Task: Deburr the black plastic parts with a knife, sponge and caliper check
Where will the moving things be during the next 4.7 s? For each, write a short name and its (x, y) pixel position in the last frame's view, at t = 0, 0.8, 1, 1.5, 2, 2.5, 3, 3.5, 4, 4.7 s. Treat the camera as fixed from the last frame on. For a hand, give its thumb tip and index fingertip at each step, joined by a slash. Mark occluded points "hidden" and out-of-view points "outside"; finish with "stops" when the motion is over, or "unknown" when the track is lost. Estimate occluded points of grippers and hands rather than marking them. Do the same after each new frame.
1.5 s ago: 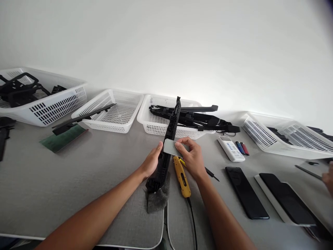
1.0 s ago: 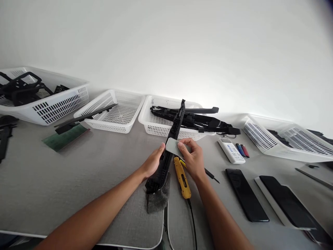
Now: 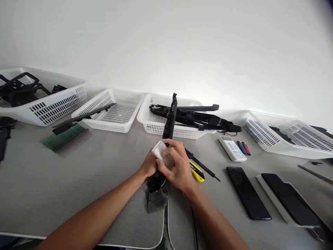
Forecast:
long black plastic part: (168, 136) (172, 139) (175, 141) (164, 138) (161, 138) (162, 137) (161, 137) (161, 137) (161, 138) (166, 138)
gray-white sanding sponge: (162, 152) (155, 153) (166, 144) (163, 146) (165, 146) (163, 149) (164, 149) (171, 145) (179, 143) (167, 155)
left hand: (167, 150)/(166, 155) (170, 157)/(169, 154) (169, 152)/(172, 157) (160, 137)/(161, 146) (158, 135)/(164, 146) (157, 134)/(161, 148) (156, 134)/(160, 147) (156, 134)/(159, 147) (155, 133)/(159, 147) (161, 137)/(163, 153)
right hand: (160, 158)/(164, 158) (155, 160)/(157, 160) (163, 153)/(162, 154) (164, 152)/(162, 153) (165, 154)/(165, 154) (168, 155)/(167, 154) (168, 157)/(164, 154) (173, 154)/(168, 150) (180, 146)/(177, 143) (167, 147)/(170, 152)

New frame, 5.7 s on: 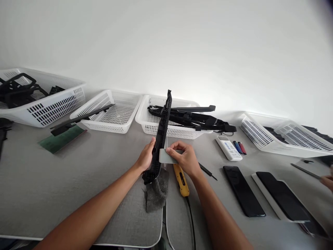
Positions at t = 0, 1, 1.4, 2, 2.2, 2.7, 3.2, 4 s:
long black plastic part: (161, 137) (155, 119) (157, 112) (170, 117) (169, 117) (168, 117) (176, 119) (176, 120)
gray-white sanding sponge: (168, 156) (185, 139) (169, 142) (169, 144) (175, 142) (164, 151) (163, 151) (169, 145)
left hand: (156, 137)/(163, 150) (172, 152)/(172, 150) (167, 146)/(169, 145) (168, 151)/(167, 155) (167, 150)/(169, 152) (163, 144)/(161, 151) (157, 138)/(160, 147) (162, 139)/(166, 143)
right hand: (166, 148)/(170, 152) (188, 137)/(187, 136) (169, 148)/(170, 146) (170, 149)/(171, 150) (173, 147)/(174, 148) (166, 156)/(162, 150) (163, 158)/(159, 153) (170, 152)/(166, 146)

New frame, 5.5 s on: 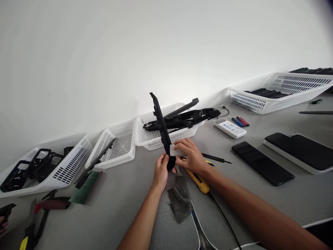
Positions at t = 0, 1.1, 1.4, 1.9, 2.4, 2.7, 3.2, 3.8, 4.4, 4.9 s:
long black plastic part: (163, 131) (153, 130) (163, 131) (163, 130) (162, 132) (163, 132) (157, 132) (166, 131) (167, 130) (163, 133)
gray-white sanding sponge: (176, 150) (174, 160) (179, 147) (175, 152) (181, 147) (178, 156) (179, 162) (179, 155) (178, 157) (186, 143)
left hand: (170, 154)/(172, 156) (163, 152)/(163, 156) (170, 153)/(170, 160) (170, 154)/(172, 160) (170, 154)/(171, 162) (171, 154)/(172, 162) (167, 153)/(169, 160) (173, 155)/(174, 163) (172, 155)/(173, 163) (170, 153)/(172, 161)
right hand: (178, 156)/(173, 153) (177, 164)/(171, 162) (178, 152)/(175, 148) (178, 158)/(171, 154) (183, 150)/(177, 147) (176, 147)/(174, 143) (175, 152)/(174, 150) (176, 146)/(173, 145) (175, 148)/(173, 146) (180, 143)/(180, 141)

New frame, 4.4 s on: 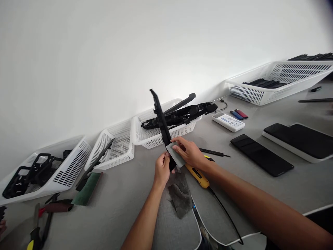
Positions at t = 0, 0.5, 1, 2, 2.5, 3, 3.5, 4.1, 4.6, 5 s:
long black plastic part: (164, 128) (160, 131) (159, 131) (154, 132) stops
gray-white sanding sponge: (175, 155) (183, 140) (190, 141) stops
yellow corded rotary tool: (198, 176) (198, 176) (198, 176) (174, 156) (169, 160) (167, 167) (168, 166) (169, 166) (169, 164) (169, 159)
left hand: (170, 152)/(173, 160) (169, 151)/(171, 159) (169, 152)/(166, 146) (154, 148)/(163, 149) (152, 148)/(162, 155) (157, 149)/(163, 150) (167, 153)/(164, 146) (167, 153)/(164, 145) (164, 151)/(165, 147) (158, 150)/(162, 147)
right hand: (174, 146)/(171, 143) (178, 140)/(178, 138) (180, 150)/(184, 153) (173, 165)/(166, 138) (172, 174)/(166, 135) (175, 181)/(160, 146) (172, 182)/(166, 146) (176, 184)/(165, 150) (174, 179)/(164, 150) (175, 175)/(162, 150)

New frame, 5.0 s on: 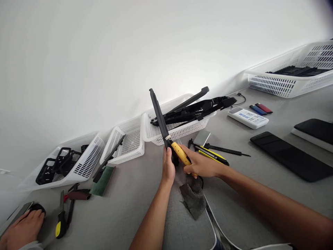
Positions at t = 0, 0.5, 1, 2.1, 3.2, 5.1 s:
long black plastic part: (162, 126) (164, 127) hidden hidden (171, 162) hidden
yellow corded rotary tool: (183, 156) (183, 155) (183, 154) (182, 156) (181, 155) (187, 144)
right hand: (186, 172)/(172, 146) (186, 171)/(173, 145) (186, 169)/(174, 142) (186, 173)/(173, 144) (186, 172)/(171, 144) (186, 160)/(179, 136)

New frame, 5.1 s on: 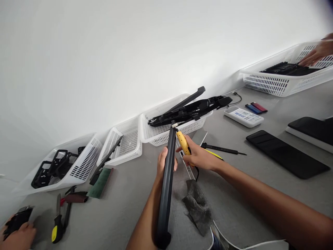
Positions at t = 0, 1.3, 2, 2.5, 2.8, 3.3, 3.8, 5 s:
long black plastic part: hidden hidden (154, 180) (161, 179) (165, 178) (170, 179) (164, 177) (159, 179)
yellow corded rotary tool: (184, 144) (175, 185) (176, 183) (179, 157) (184, 144) (191, 137) (182, 155) (177, 179)
right hand: (183, 160)/(176, 137) (188, 201)/(166, 167) (186, 199)/(183, 190) (180, 170)/(178, 164) (180, 156)/(182, 151) (183, 147)/(187, 143) (181, 166)/(184, 162) (185, 190)/(186, 184)

